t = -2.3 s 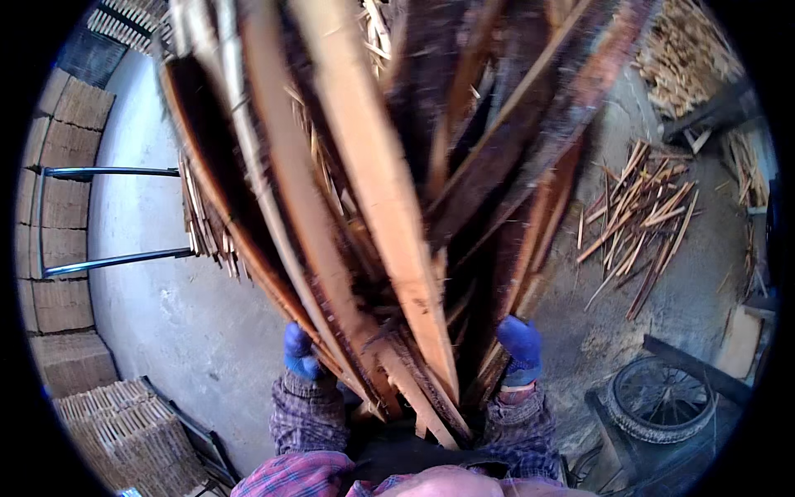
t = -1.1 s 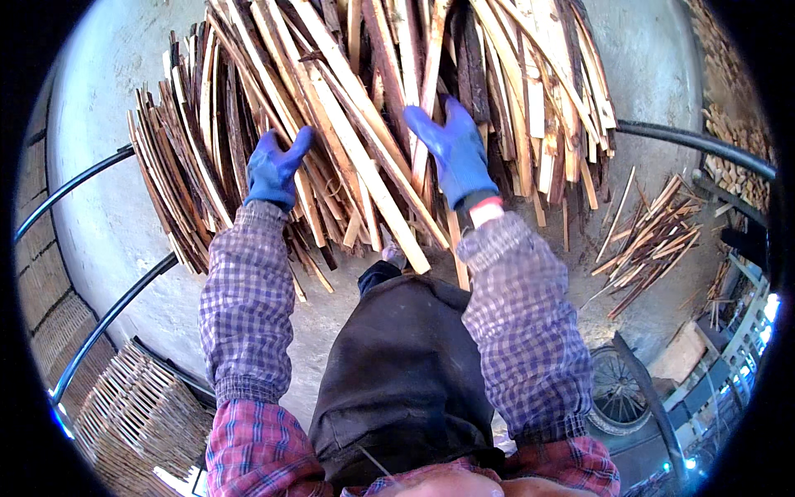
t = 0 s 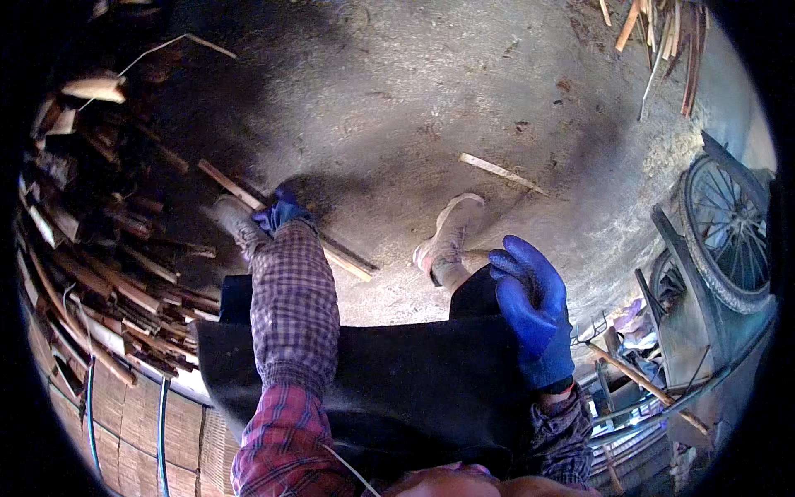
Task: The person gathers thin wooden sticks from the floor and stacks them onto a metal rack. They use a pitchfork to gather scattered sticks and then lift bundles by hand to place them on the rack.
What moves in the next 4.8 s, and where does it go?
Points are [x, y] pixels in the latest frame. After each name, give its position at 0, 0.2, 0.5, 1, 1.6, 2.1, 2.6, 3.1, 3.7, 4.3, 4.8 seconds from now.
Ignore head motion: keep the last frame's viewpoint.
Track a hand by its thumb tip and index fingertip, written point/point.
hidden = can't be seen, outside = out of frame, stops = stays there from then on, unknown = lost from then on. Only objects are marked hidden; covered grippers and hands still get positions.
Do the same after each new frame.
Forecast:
pale wooden stick: [288, 219] [296, 218] [404, 173] hidden [726, 125] [704, 59] [685, 35] [690, 43] [681, 40] hidden hidden
left hand: [282, 201]/[262, 212] [281, 198]/[278, 211] [387, 158]/[378, 148] [757, 220]/[752, 174] outside outside outside outside [639, 4]/outside outside outside
right hand: [504, 285]/[510, 245] [502, 289]/[508, 242] [503, 277]/[533, 235] [652, 269]/[662, 238] [701, 164]/[694, 171] [683, 81]/[679, 83] [646, 59]/[668, 69] [660, 71]/[669, 70] [650, 71]/[666, 73] [651, 202]/[655, 202] [661, 35]/[679, 38]

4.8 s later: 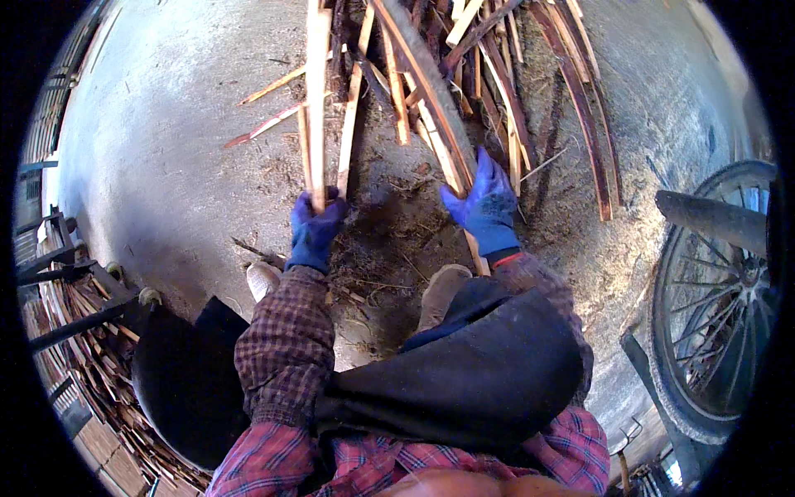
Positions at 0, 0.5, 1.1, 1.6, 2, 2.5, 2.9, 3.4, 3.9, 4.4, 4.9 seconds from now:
handful of thin wooden sticks: [318, 137] [267, 135] [302, 91] [359, 156] [444, 179] [665, 51] [698, 293] [599, 71] [527, 68] hidden hidden
left hand: [342, 201]/[332, 194] [312, 157]/[303, 160] [315, 149]/[301, 135] [387, 180]/[388, 164] [490, 227]/[485, 223] [684, 86]/[688, 68] [714, 354]/[717, 332] [384, 16]/[371, 0] [350, 41]/[325, 35] [372, 50]/[349, 37] [412, 56]/[388, 38]
right hand: [452, 183]/[485, 148] [444, 189]/[474, 151] [455, 186]/[473, 153] [495, 235]/[494, 214] [550, 346]/[554, 314] [603, 375]/[610, 341] [637, 285]/[634, 264] [584, 73]/[583, 54] [507, 32]/[529, 32] [496, 33]/[510, 30] [483, 50]/[501, 48]

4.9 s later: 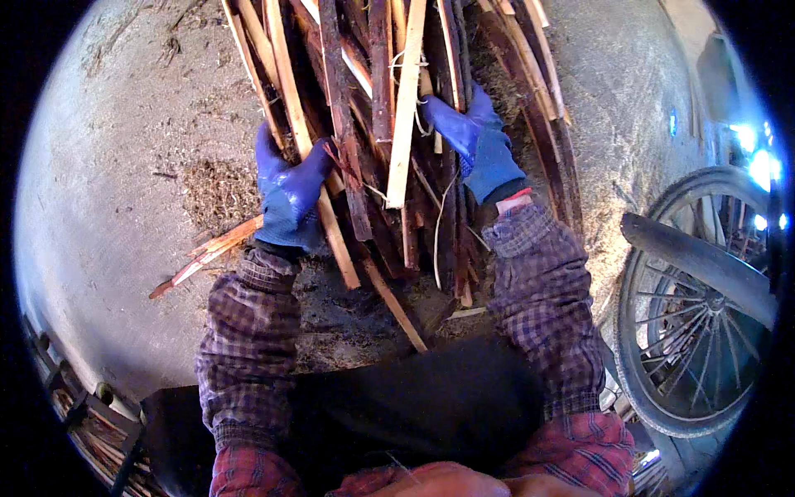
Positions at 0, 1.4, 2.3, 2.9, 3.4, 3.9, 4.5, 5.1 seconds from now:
bundle of wooden sticks: [366, 112] [356, 62] [346, 79] [357, 67] [348, 78] [334, 110] [370, 77] [365, 81]
handful of reddish bark strips: [534, 93] [516, 89] [510, 16] [538, 137] [561, 306] [544, 142] [404, 115] hidden
thin wooden stick: hidden hidden hidden [546, 2] [546, 2] [546, 2] [546, 2] outside
left hand: [329, 144]/[291, 115] [285, 127]/[274, 113] [280, 131]/[261, 117] [307, 126]/[285, 104] [312, 119]/[290, 97] [282, 113]/[293, 95] [313, 105]/[299, 94] [306, 115]/[285, 97]
right hand: [425, 101]/[448, 83] [520, 177]/[549, 159] [498, 61]/[540, 49] [523, 210]/[526, 193] [538, 420]/[547, 386] [518, 271]/[519, 199] [495, 32]/[562, 31] [522, 34]/[546, 10]

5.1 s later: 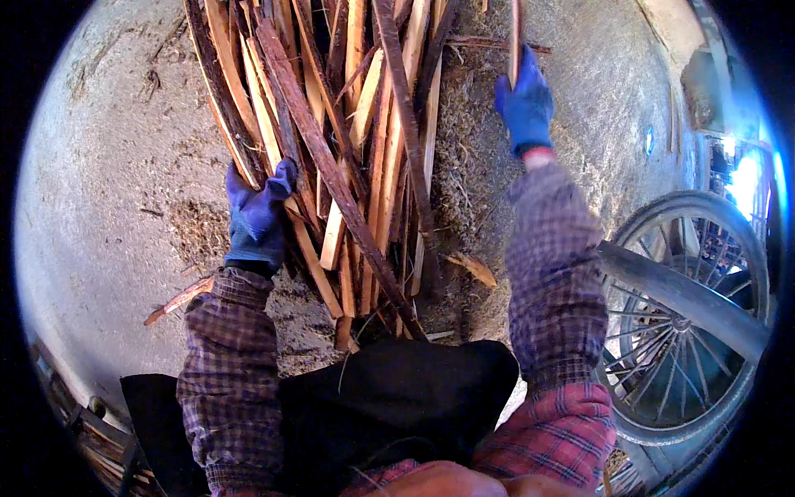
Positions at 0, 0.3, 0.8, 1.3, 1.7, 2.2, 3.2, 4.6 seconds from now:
bundle of wooden sticks: [335, 143] [336, 145] [341, 160] [339, 158] [333, 151] [283, 159] [298, 168] [344, 262]
thin wooden stick: [515, 43] [432, 121] hidden hidden hidden hidden hidden hidden
thin wooden stick: [484, 35] [469, 30] [474, 74] [441, 137] [407, 158] [342, 190] hidden hidden
left hand: [283, 172]/[264, 148] [280, 175]/[256, 153] [285, 171]/[256, 150] [285, 167]/[263, 149] [287, 171]/[260, 148] [237, 180]/[258, 160] [229, 182]/[244, 168] [248, 240]/[250, 211]
right hand: [495, 76]/[522, 50] [452, 59]/[478, 20] [463, 58]/[480, 46] [451, 105]/[449, 103] [427, 125]/[448, 133] [355, 159]/[384, 134] [359, 196]/[359, 164] [388, 317]/[385, 287]

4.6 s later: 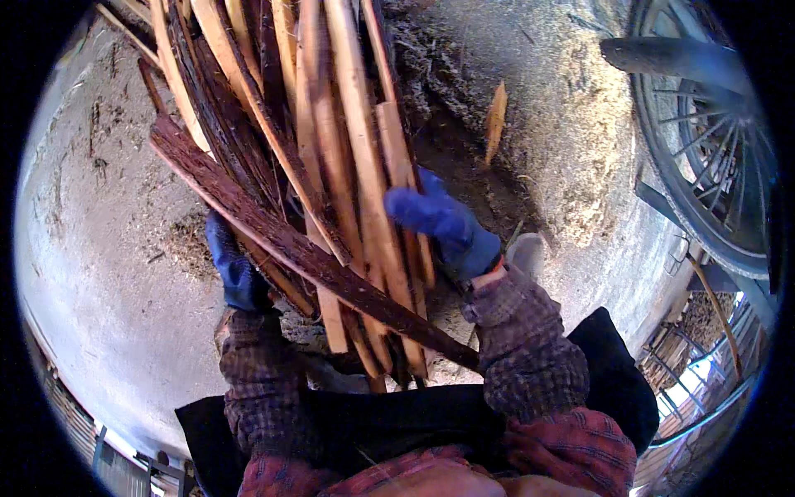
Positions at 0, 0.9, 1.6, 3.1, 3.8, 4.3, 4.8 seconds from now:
bundle of wooden sticks: [317, 180] [324, 171] [342, 160] [308, 173] [355, 216] [351, 274] [215, 420]
left hand: [221, 222]/[215, 196] [272, 242]/[274, 211] [277, 261]/[285, 224] [263, 257]/[274, 233] [274, 252]/[276, 233] [279, 333]/[279, 309] outside/[257, 470]
right hand: [387, 210]/[374, 180] [434, 173]/[409, 160] [435, 193]/[410, 180] [436, 193]/[405, 191] [458, 216]/[447, 213] [452, 304]/[428, 272] outside/[426, 484]

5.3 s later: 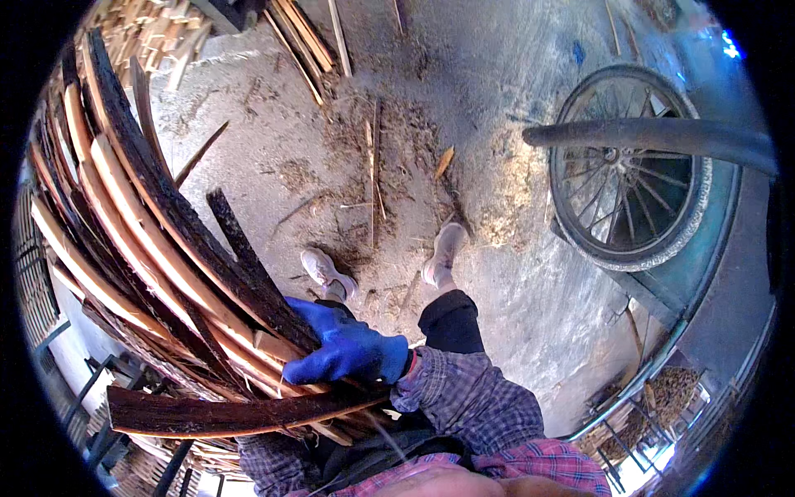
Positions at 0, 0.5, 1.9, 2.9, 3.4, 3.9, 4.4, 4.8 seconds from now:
bundle of wooden sticks: [174, 255] [203, 415] [370, 442] outside [290, 467] [293, 468] [304, 476] [304, 476]
left hand: [255, 331]/[254, 316] [304, 435]/[298, 422] outside outside [291, 485]/[293, 485] [292, 488]/[290, 486] outside/[336, 496] [357, 479]/[358, 468]
right hand: [292, 383]/[260, 304] [377, 491]/[321, 431] [442, 474]/[436, 461] outside [296, 487]/[278, 477] [316, 482]/[309, 475] [347, 447]/[351, 440] [333, 471]/[333, 465]

